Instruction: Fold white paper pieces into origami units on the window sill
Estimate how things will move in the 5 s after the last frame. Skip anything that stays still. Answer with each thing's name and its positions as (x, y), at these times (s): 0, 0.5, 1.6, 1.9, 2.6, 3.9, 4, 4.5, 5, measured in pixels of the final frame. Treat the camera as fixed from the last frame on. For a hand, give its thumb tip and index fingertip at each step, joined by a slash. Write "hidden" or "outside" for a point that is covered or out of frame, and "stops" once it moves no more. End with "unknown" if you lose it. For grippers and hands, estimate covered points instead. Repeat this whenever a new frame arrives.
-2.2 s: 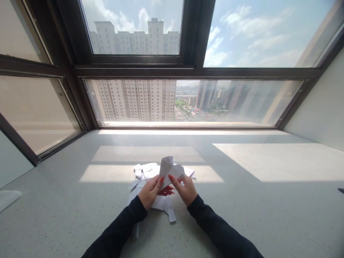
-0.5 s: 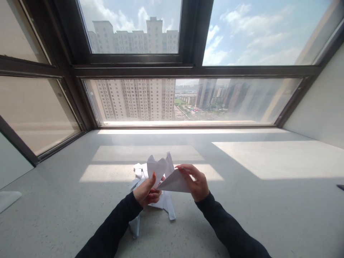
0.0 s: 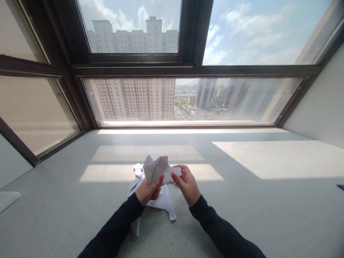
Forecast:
white triangular folded paper: (152, 169) (161, 180) (161, 177) (162, 180) (162, 182) (197, 156) (199, 156) (198, 156) (200, 158)
left hand: (163, 176)/(164, 186) (156, 174)/(170, 197) (165, 180)/(171, 197) (170, 188)/(172, 198) (171, 190)/(174, 204) (160, 175)/(161, 167) (161, 177)/(163, 170) (164, 182)/(164, 183) (158, 176)/(157, 178)
right hand: (173, 174)/(175, 168) (172, 177)/(177, 185) (169, 178)/(170, 173) (168, 181)/(168, 184) (169, 179)/(168, 180) (202, 155)/(203, 158) (203, 156)/(205, 157) (202, 158)/(206, 157) (196, 160)/(197, 157)

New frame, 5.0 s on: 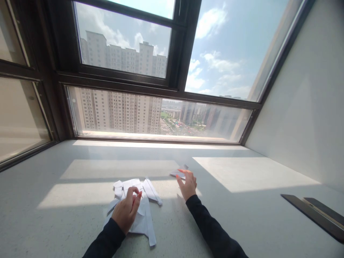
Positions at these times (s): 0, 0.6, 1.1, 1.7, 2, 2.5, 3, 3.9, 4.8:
long white folded paper boat: (152, 192) (154, 182) (128, 181) (125, 181) (124, 180) (132, 182) (144, 189) hidden hidden
long white folded paper boat: (149, 226) (149, 226) (150, 224) (150, 192) (146, 194) (157, 182) (150, 192) (150, 195) (158, 187)
white square folded paper: (139, 221) (139, 221) (139, 221) (143, 205) (141, 207) (137, 221) stops
left hand: (140, 195)/(139, 197) (136, 186)/(138, 187) (129, 183)/(128, 182) (129, 184)/(127, 186) (126, 183)/(127, 183) (130, 185)/(133, 185) (150, 202)/(148, 189) (149, 200)/(150, 188) (115, 195)/(111, 197)
right hand: (178, 176)/(179, 172) (162, 192)/(159, 193) (140, 232)/(151, 213) (157, 196)/(156, 194) (154, 202)/(150, 197) (164, 189)/(164, 178) (159, 195)/(158, 191) (154, 198)/(155, 196) (163, 190)/(163, 192)

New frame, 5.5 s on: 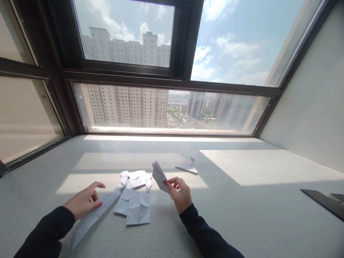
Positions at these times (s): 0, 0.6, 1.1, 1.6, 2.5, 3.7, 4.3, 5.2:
long white folded paper boat: (161, 178) (162, 178) (163, 176) (157, 182) (155, 185) (169, 202) (190, 178) (191, 177)
long white folded paper boat: (124, 201) (137, 174) (149, 180) (149, 174) hidden hidden hidden hidden
white paper airplane: (97, 215) (119, 167) stops
left hand: (106, 200)/(105, 190) (135, 168)/(134, 164) (147, 183)/(141, 174) (154, 188)/(152, 179) (156, 190)/(158, 184) (159, 201)/(164, 198) (156, 205)/(166, 193) (154, 206)/(164, 197)
right hand: (167, 182)/(168, 185) (168, 182)/(168, 185) (169, 181)/(169, 184) (164, 185)/(164, 187) (160, 188)/(162, 191) (178, 195)/(180, 197) (198, 175)/(198, 176) (200, 171)/(202, 166)

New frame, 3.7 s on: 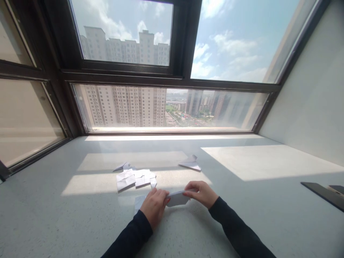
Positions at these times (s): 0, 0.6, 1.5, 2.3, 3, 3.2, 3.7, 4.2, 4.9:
long white folded paper boat: (177, 199) (195, 175) stops
white square folded paper: (126, 180) (126, 180) (126, 180) (126, 178) (163, 180) (162, 184) (166, 176) (161, 182) (164, 179)
white square folded paper: (142, 178) (142, 178) (142, 178) (142, 178) (142, 178) (142, 177) (154, 177) (158, 185) hidden
left hand: (166, 198)/(170, 195) (163, 203)/(172, 190) (161, 203)/(170, 194) (127, 178)/(129, 172) (142, 181)/(137, 174) (140, 181)/(132, 171) (151, 179)/(151, 179) (159, 195)/(155, 175) (158, 184)/(160, 178)
right hand: (184, 192)/(186, 194) (202, 172)/(201, 173) (203, 168)/(205, 163) (169, 184)/(170, 184) (169, 180)/(168, 183) (166, 182)/(166, 185) (170, 179)/(169, 174) (167, 184)/(167, 168) (169, 181)/(170, 167)

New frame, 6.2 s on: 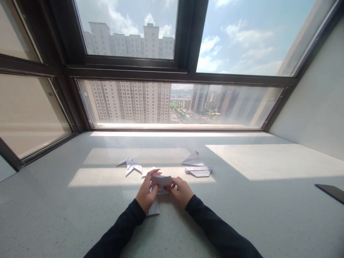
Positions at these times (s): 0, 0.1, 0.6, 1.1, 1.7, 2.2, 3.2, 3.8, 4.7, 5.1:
white square folded paper: (153, 207) (153, 207) (153, 207) (150, 193) (157, 184) (154, 175) (159, 186) (162, 189) hidden hidden
white square folded paper: (161, 183) (162, 181) (166, 179) (171, 172) (168, 176) (172, 171) (165, 184) (165, 184) (163, 187) (206, 186)
left hand: (159, 186)/(159, 171) (159, 185)/(158, 170) (155, 189)/(155, 176) (154, 193)/(152, 188) (154, 184)/(159, 177) (156, 182)/(154, 179) (156, 185)/(162, 177) (161, 187)/(166, 182) (161, 187)/(163, 187) (157, 182)/(162, 182)
right hand: (166, 185)/(166, 186) (167, 184)/(166, 187) (169, 183)/(170, 185) (172, 176)/(170, 175) (169, 181)/(166, 176) (173, 176)/(170, 173) (166, 186)/(165, 184) (167, 187)/(167, 183) (168, 185)/(169, 188) (206, 185)/(211, 188)

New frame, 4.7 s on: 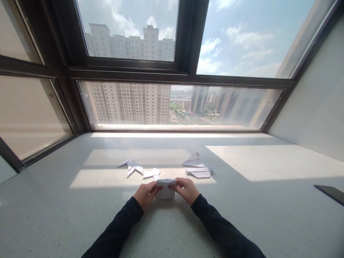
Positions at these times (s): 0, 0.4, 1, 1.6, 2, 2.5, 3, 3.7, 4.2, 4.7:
white square folded paper: (166, 188) (208, 187) (210, 188) stops
white origami butterfly: (153, 173) (153, 173) (153, 173) (164, 183) (168, 192) (168, 191) (163, 180) (170, 174) (167, 175) (166, 176)
white origami butterfly: (135, 170) (135, 170) (135, 170) (135, 170) (137, 171) (141, 176) (155, 172) (153, 171) (162, 174) (164, 176)
left hand: (163, 189)/(165, 188) (160, 184)/(163, 184) (145, 172)/(145, 163) (160, 193)/(160, 186) (142, 178)/(142, 173) (139, 178)/(137, 171) (157, 178)/(159, 174) (152, 173)/(153, 177) (164, 183)/(162, 178) (168, 188)/(170, 180)
right hand: (170, 186)/(171, 189) (207, 187)/(212, 189) (214, 186)/(214, 180) (168, 186)/(165, 176) (168, 196)/(165, 176) (169, 184)/(166, 181) (169, 180)/(171, 181) (175, 173)/(178, 176) (168, 178)/(173, 183) (167, 180)/(170, 199)

